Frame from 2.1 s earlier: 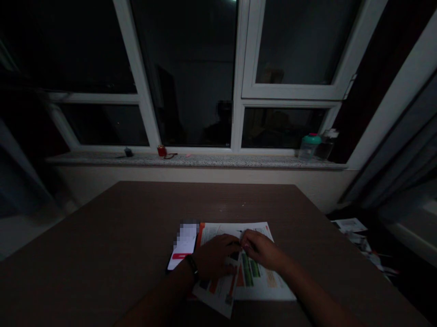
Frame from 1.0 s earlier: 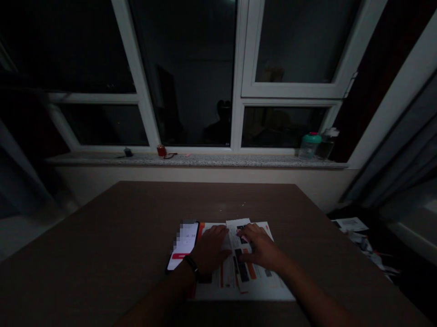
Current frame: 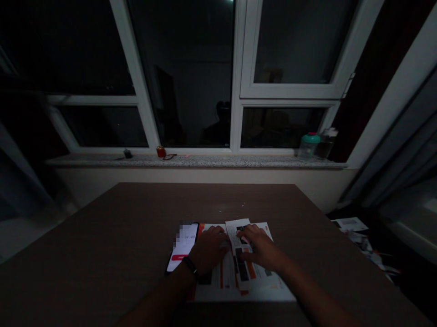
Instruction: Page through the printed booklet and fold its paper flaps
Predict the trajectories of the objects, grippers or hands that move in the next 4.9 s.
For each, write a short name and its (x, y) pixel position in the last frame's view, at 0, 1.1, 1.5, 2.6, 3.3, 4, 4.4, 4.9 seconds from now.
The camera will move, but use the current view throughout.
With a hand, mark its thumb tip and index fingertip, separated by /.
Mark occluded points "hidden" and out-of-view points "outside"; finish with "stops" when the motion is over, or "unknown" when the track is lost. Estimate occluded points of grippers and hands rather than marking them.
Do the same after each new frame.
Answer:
folded printed paper sheet: (244, 256) (245, 257) (243, 258) (235, 270) (235, 256) stops
small pink paper cutter: (244, 239) hidden hidden (245, 244) (239, 243) (241, 263) (246, 271) (245, 250)
left hand: (227, 248)/(230, 243) (225, 250)/(230, 244) (226, 247)/(229, 239) (223, 267)/(227, 242) (224, 257)/(225, 236) (229, 269)/(226, 235) stops
right hand: (243, 257)/(238, 239) (244, 264)/(233, 245) (240, 264)/(231, 245) (250, 252)/(244, 244) (242, 244)/(237, 239) (242, 263)/(240, 265) (248, 270)/(245, 271) (251, 251)/(248, 251)

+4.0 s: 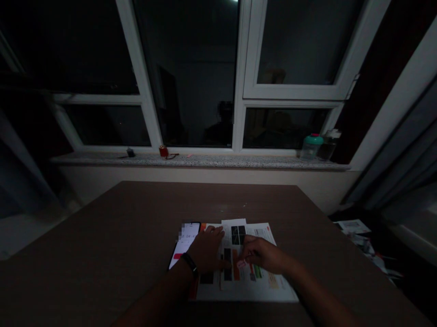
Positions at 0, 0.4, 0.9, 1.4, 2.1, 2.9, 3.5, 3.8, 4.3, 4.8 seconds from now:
small pink paper cutter: (242, 263) (248, 270) (247, 249) (247, 249) (252, 271) (250, 268) (252, 288) (249, 258) (250, 249) (244, 248)
left hand: (230, 268)/(227, 235) (231, 270)/(227, 234) (231, 269)/(227, 234) (230, 270)/(227, 234) (230, 271)/(227, 234) (229, 270)/(226, 234) (230, 271)/(227, 234) (230, 271)/(227, 234) (229, 272)/(235, 239) (229, 272)/(239, 245)
right hand: (243, 263)/(241, 264) (249, 270)/(246, 270) (252, 251)/(249, 251) (253, 250)/(251, 251) (253, 275)/(254, 273) (254, 271)/(252, 270) (260, 293)/(254, 289) (258, 268)/(249, 263) (257, 251)/(252, 249) (250, 249)/(246, 251)

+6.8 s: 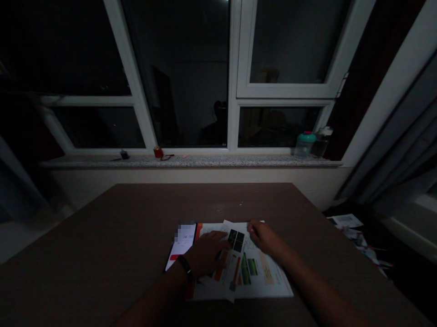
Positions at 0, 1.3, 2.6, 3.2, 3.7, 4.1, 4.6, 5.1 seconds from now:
small pink paper cutter: (251, 230) (248, 233) (240, 246) (241, 244) (244, 239) (245, 235) (248, 230) (246, 235)
left hand: (224, 266)/(232, 250) (227, 274)/(238, 245) (232, 268)/(236, 250) (232, 268)/(236, 250) (233, 271)/(242, 248) (233, 273)/(242, 250) (233, 275)/(242, 251) (229, 262)/(235, 239)
right hand: (252, 232)/(250, 233) (249, 234)/(248, 236) (243, 250)/(245, 250) (245, 243)/(246, 249) (244, 246)/(245, 251) (250, 231)/(249, 235) (249, 230)/(250, 234) (246, 237)/(248, 239)

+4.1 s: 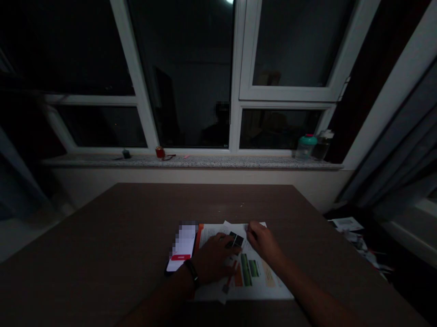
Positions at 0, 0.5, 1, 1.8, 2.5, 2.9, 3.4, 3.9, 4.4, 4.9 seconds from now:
folded printed paper sheet: (225, 260) (225, 259) (229, 252) (227, 254) (233, 247) (235, 247) (235, 248) (239, 255) stops
small pink paper cutter: (247, 236) (249, 231) (247, 237) (240, 249) (248, 241) (246, 240) (248, 239) (251, 232) (255, 227) (257, 222)
left hand: (235, 274)/(244, 251) (235, 276)/(244, 253) (231, 262)/(236, 240) (232, 263)/(240, 245) (232, 260)/(234, 242) (234, 264)/(234, 244) (227, 241)/(225, 247) (230, 245)/(234, 244) (234, 266)/(241, 257) (232, 268)/(240, 248)
right hand: (251, 232)/(250, 236) (251, 232)/(251, 235) (248, 238)/(249, 240) (244, 250)/(247, 251) (248, 246)/(244, 242) (247, 260)/(241, 240) (247, 248)/(242, 240) (251, 233)/(249, 232) (255, 230)/(252, 228) (257, 230)/(255, 224)

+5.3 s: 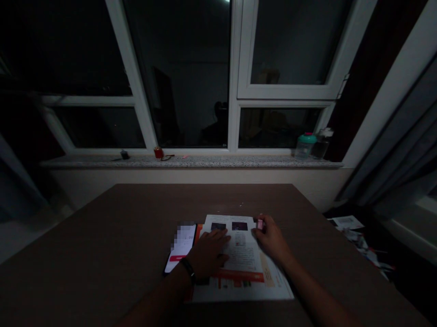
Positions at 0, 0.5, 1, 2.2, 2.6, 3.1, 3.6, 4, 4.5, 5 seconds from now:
folded printed paper sheet: (232, 248) (236, 254) (242, 258) (238, 258) (237, 258) (237, 258) (237, 258) (237, 257) (237, 258) (238, 253)
small pink paper cutter: (260, 224) (258, 220) (251, 222) (243, 230) (243, 236) stops
left hand: (225, 258)/(232, 239) (232, 271)/(238, 246) (231, 271)/(244, 253) (228, 252)/(231, 231) (229, 255)/(230, 231) (232, 263)/(231, 234) (231, 264)/(231, 236) (231, 263)/(232, 235) (230, 262)/(233, 236) (219, 247)/(222, 242)
right hand: (256, 229)/(256, 219) (254, 227)/(253, 217) (251, 229)/(247, 219) (243, 243)/(237, 228) (245, 248)/(237, 232) (245, 249)/(237, 234) (247, 245)/(239, 234) (250, 259)/(239, 232) (245, 255)/(236, 234) (246, 251)/(237, 231)

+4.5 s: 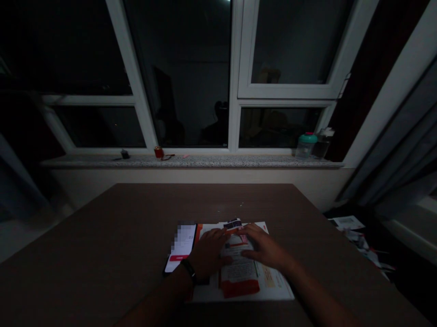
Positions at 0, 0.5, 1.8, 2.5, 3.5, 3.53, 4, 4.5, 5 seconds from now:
left hand: (231, 262)/(233, 235) (219, 246)/(223, 242) (220, 248)/(224, 243) (218, 250)/(223, 240) (219, 243)/(220, 232) (219, 243)/(220, 232) (221, 244)/(221, 232) stops
right hand: (245, 255)/(237, 234) (247, 251)/(238, 231) (248, 255)/(238, 235) (243, 259)/(236, 235) (244, 257)/(236, 233) (244, 256)/(236, 233) (246, 255)/(238, 231) (247, 259)/(237, 233) (238, 261)/(233, 236)

